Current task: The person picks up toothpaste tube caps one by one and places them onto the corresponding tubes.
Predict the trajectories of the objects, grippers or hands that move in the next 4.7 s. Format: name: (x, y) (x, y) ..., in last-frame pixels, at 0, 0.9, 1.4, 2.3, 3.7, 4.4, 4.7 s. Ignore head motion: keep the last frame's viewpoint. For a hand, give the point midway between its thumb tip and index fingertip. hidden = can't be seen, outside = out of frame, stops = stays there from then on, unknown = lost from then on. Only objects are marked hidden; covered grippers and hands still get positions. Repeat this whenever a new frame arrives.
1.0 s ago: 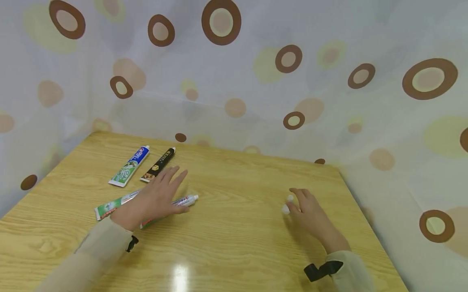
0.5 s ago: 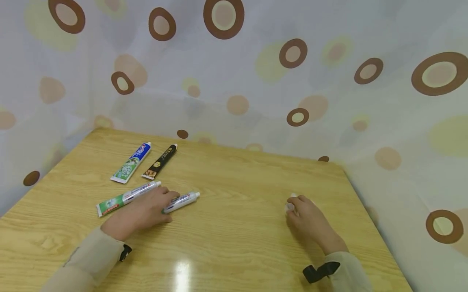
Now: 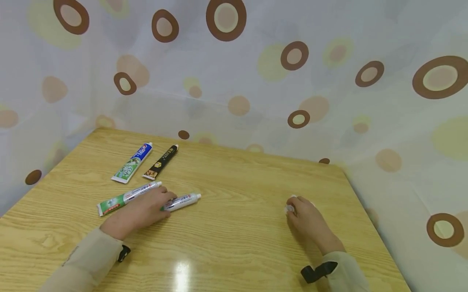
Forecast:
green and white toothpaste tube: (172, 207) (187, 192) (195, 190) (213, 186) (220, 188) stops
white toothpaste cap: (290, 208) (290, 198) (283, 197) (259, 185) (251, 189) stops
left hand: (182, 203) (200, 189) (205, 193) (218, 189) (224, 190) stops
right hand: (290, 206) (289, 196) (283, 194) (262, 183) (256, 185) stops

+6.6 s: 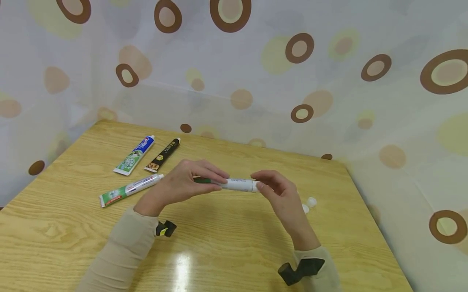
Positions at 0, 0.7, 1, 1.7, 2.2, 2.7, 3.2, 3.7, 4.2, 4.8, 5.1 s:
green and white toothpaste tube: (224, 183) (223, 182) (223, 180) (225, 181) (226, 182) (225, 181) (228, 171) (230, 164) (231, 161) (233, 164) (233, 165)
white toothpaste cap: (255, 187) (255, 185) (256, 183) (257, 182) (258, 184) (257, 183) (258, 173) (258, 168) (255, 164) (255, 167) (255, 168)
left hand: (228, 185) (228, 183) (228, 183) (229, 183) (230, 185) (228, 182) (224, 169) (227, 165) (228, 160) (232, 162) (233, 160)
right hand: (259, 179) (258, 180) (258, 181) (259, 180) (260, 181) (259, 179) (261, 170) (260, 165) stops

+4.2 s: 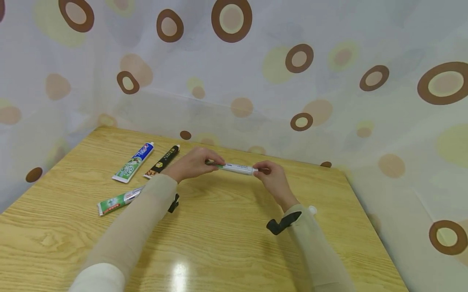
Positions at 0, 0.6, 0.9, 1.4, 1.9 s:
left hand: (228, 167) (232, 169) (233, 167) (232, 169) (223, 155)
right hand: (258, 169) (258, 172) (258, 172) (257, 173) (269, 167)

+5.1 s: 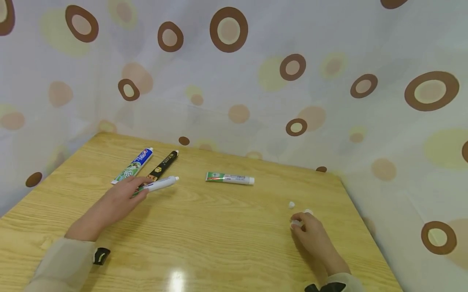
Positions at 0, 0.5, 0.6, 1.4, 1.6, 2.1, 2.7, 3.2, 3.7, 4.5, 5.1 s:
green and white toothpaste tube: (149, 187) (172, 183) (175, 181) (202, 177) (209, 179) (211, 187) (214, 193) (220, 191) (224, 196) stops
white toothpaste cap: (296, 223) (292, 217) (292, 213) (284, 200) (280, 197) (261, 188) (248, 193) (249, 194) (252, 201) stops
left hand: (161, 184) (179, 182) (181, 181) (202, 181) (207, 183) (212, 186) (218, 192) (224, 194) (228, 197) stops
right hand: (294, 219) (290, 212) (290, 209) (281, 196) (279, 193) (265, 184) (253, 190) stops

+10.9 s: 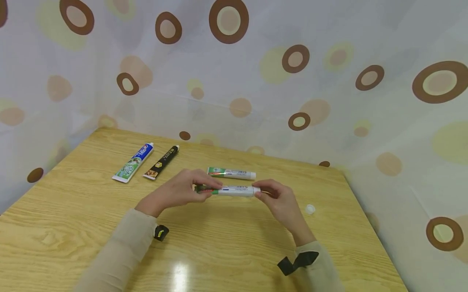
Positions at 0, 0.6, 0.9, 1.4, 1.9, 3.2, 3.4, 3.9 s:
left hand: (223, 190) (227, 187) (227, 187) (226, 189) (225, 191) (184, 164) (180, 159) (175, 160)
right hand: (258, 187) (258, 187) (258, 187) (256, 190) (255, 192) (291, 190) (292, 192) (297, 197)

